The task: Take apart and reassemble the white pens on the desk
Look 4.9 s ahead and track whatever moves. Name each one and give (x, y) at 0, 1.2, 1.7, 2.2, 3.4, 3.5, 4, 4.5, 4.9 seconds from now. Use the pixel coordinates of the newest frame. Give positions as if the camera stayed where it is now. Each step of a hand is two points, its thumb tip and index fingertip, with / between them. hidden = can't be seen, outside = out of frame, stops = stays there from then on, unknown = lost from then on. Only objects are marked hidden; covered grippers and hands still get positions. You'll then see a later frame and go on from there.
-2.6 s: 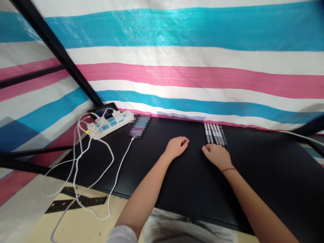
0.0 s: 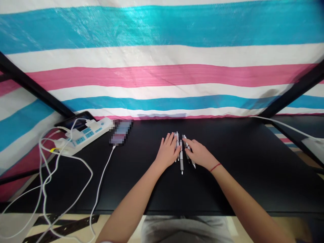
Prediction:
bunch of white pens: (181, 151) (175, 157) (173, 156) (175, 156) (172, 154) stops
white pen with gray grip: hidden (185, 152) (185, 155) (196, 150) (191, 140) (191, 139) (189, 139) (186, 139) (185, 140)
left hand: (180, 147)/(179, 137) (179, 138)/(180, 136) (180, 138)/(180, 138) (184, 146)/(183, 138) (184, 142)/(185, 142) (185, 142)/(186, 143) (178, 142)/(180, 138) (175, 142)/(178, 139) (176, 142)/(178, 140)
right hand: (186, 148)/(182, 140) (180, 177)/(178, 145) (178, 158)/(178, 148) (194, 145)/(191, 145) (202, 135)/(201, 142) (202, 137)/(201, 139) (201, 135)/(197, 135) (198, 136)/(196, 141) (196, 140)/(195, 144)

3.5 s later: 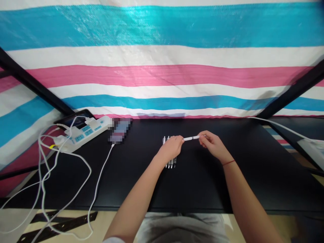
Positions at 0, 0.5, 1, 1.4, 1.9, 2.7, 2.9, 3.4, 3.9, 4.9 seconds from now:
white pen with gray grip: (189, 138) (187, 138) (184, 139) (183, 140) (185, 138) (196, 133) (197, 130) (196, 130) (189, 134) (184, 139)
left hand: (183, 141)/(184, 143) (176, 141)/(179, 138) (173, 141)/(176, 138) (174, 141)/(176, 139) (173, 141)/(175, 139) (166, 136)/(170, 134) (165, 136)/(167, 132) (164, 136)/(165, 133) (167, 138)/(168, 135) (171, 141)/(173, 138)
right hand: (200, 137)/(199, 139) (198, 135)/(195, 134) (196, 136)/(194, 141) (194, 139)/(193, 143) (193, 140)/(191, 135) (205, 134)/(206, 131) (206, 134)/(207, 131) (208, 131)/(207, 129) (203, 134)/(202, 131) (198, 137)/(196, 134)

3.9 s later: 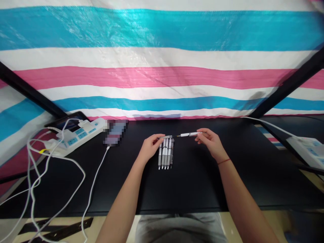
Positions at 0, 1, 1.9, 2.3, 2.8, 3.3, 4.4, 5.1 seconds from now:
white pen with gray grip: (185, 135) (179, 140) (180, 139) (180, 140) (180, 141) (182, 138) (188, 148) (188, 150)
left hand: (163, 140)/(164, 136) (167, 142)/(169, 139) (167, 142)/(169, 139) (167, 142)/(169, 139) (167, 142)/(170, 140) (168, 142)/(171, 138) (189, 155)/(185, 150) (190, 156)/(187, 143)
right hand: (198, 134)/(197, 132) (194, 137)/(192, 135) (192, 139)/(192, 144) (191, 142)/(190, 138) (190, 141)/(191, 146) (192, 137)/(190, 135) (188, 141)/(188, 131) (188, 141)/(188, 131)

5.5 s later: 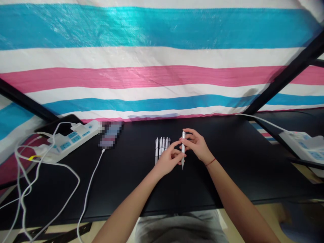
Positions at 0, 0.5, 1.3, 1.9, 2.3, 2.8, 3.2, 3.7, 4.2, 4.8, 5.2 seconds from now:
bunch of white pens: (161, 148) (161, 148) (161, 148) (161, 148) (161, 148) (161, 148) (160, 155) (160, 156) (161, 158) (161, 160) (155, 162)
white pen with gray grip: (183, 149) (183, 150) (184, 150) (184, 150) (180, 143) (183, 132) (180, 129) stops
dark gray translucent pen: (169, 142) (169, 142) (169, 142) (169, 142) (169, 142) (169, 142) (169, 142) (169, 142) (167, 156) (174, 159) (177, 138)
left hand: (185, 154)/(183, 142) (185, 155)/(184, 144) (185, 155)/(185, 145) (186, 156)/(185, 145) (183, 150)/(181, 142) (170, 143)/(171, 140) (163, 142)/(157, 135) (165, 146)/(165, 138) (167, 145)/(168, 139) (166, 148)/(167, 142) (171, 147)/(171, 138)
right hand: (183, 141)/(183, 131) (184, 141)/(184, 131) (184, 141)/(184, 132) (184, 140)/(184, 132) (185, 137)/(186, 126) (184, 139)/(187, 145) (180, 136)/(183, 138) (180, 135)/(183, 137) (169, 147)/(168, 144) (173, 150)/(173, 150) (180, 136)/(186, 130)

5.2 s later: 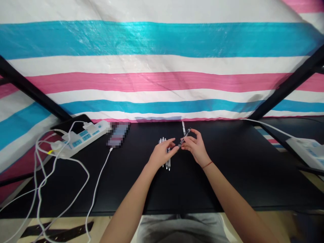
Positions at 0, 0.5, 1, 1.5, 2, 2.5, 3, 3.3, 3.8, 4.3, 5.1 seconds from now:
dark gray translucent pen: (183, 139) (180, 139) (180, 141) (181, 140) (180, 140) (180, 139) (189, 134) (190, 133) (183, 135) (180, 138) (179, 139)
left hand: (177, 148)/(176, 140) (172, 143)/(175, 140) (171, 144)/(173, 144) (170, 143)/(174, 141) (170, 143)/(173, 140) (169, 143)/(173, 140) (162, 139)/(165, 133) (162, 139)/(163, 135) (163, 140)/(165, 137) (168, 143)/(169, 139) (168, 142)/(167, 140)
right hand: (186, 138)/(191, 132) (188, 135)/(187, 141) (189, 141)/(187, 138) (190, 137)/(189, 139) (189, 138)/(189, 142) (190, 139)/(190, 137) (200, 134)/(199, 132) (199, 135)/(199, 133) (197, 136)/(196, 134) (192, 140)/(191, 137) (192, 140)/(191, 138)

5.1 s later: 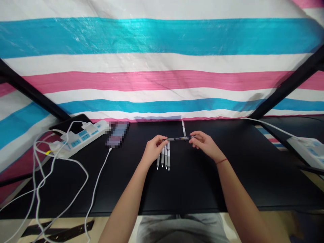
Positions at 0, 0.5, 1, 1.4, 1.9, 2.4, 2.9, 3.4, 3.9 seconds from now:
dark gray translucent pen: (179, 138) (180, 140) (180, 140) (180, 140) (185, 137) (189, 143) (186, 147) stops
left hand: (167, 142)/(167, 139) (167, 143)/(167, 140) (167, 143)/(167, 140) (168, 142)/(168, 141) (176, 146)/(179, 144) (186, 151)/(187, 147) (189, 152)/(184, 152) stops
right hand: (192, 139)/(191, 138) (192, 138)/(192, 144) (189, 143)/(189, 141) (191, 140)/(191, 145) (195, 132)/(195, 129) (192, 135)/(195, 129) (187, 140)/(190, 132) stops

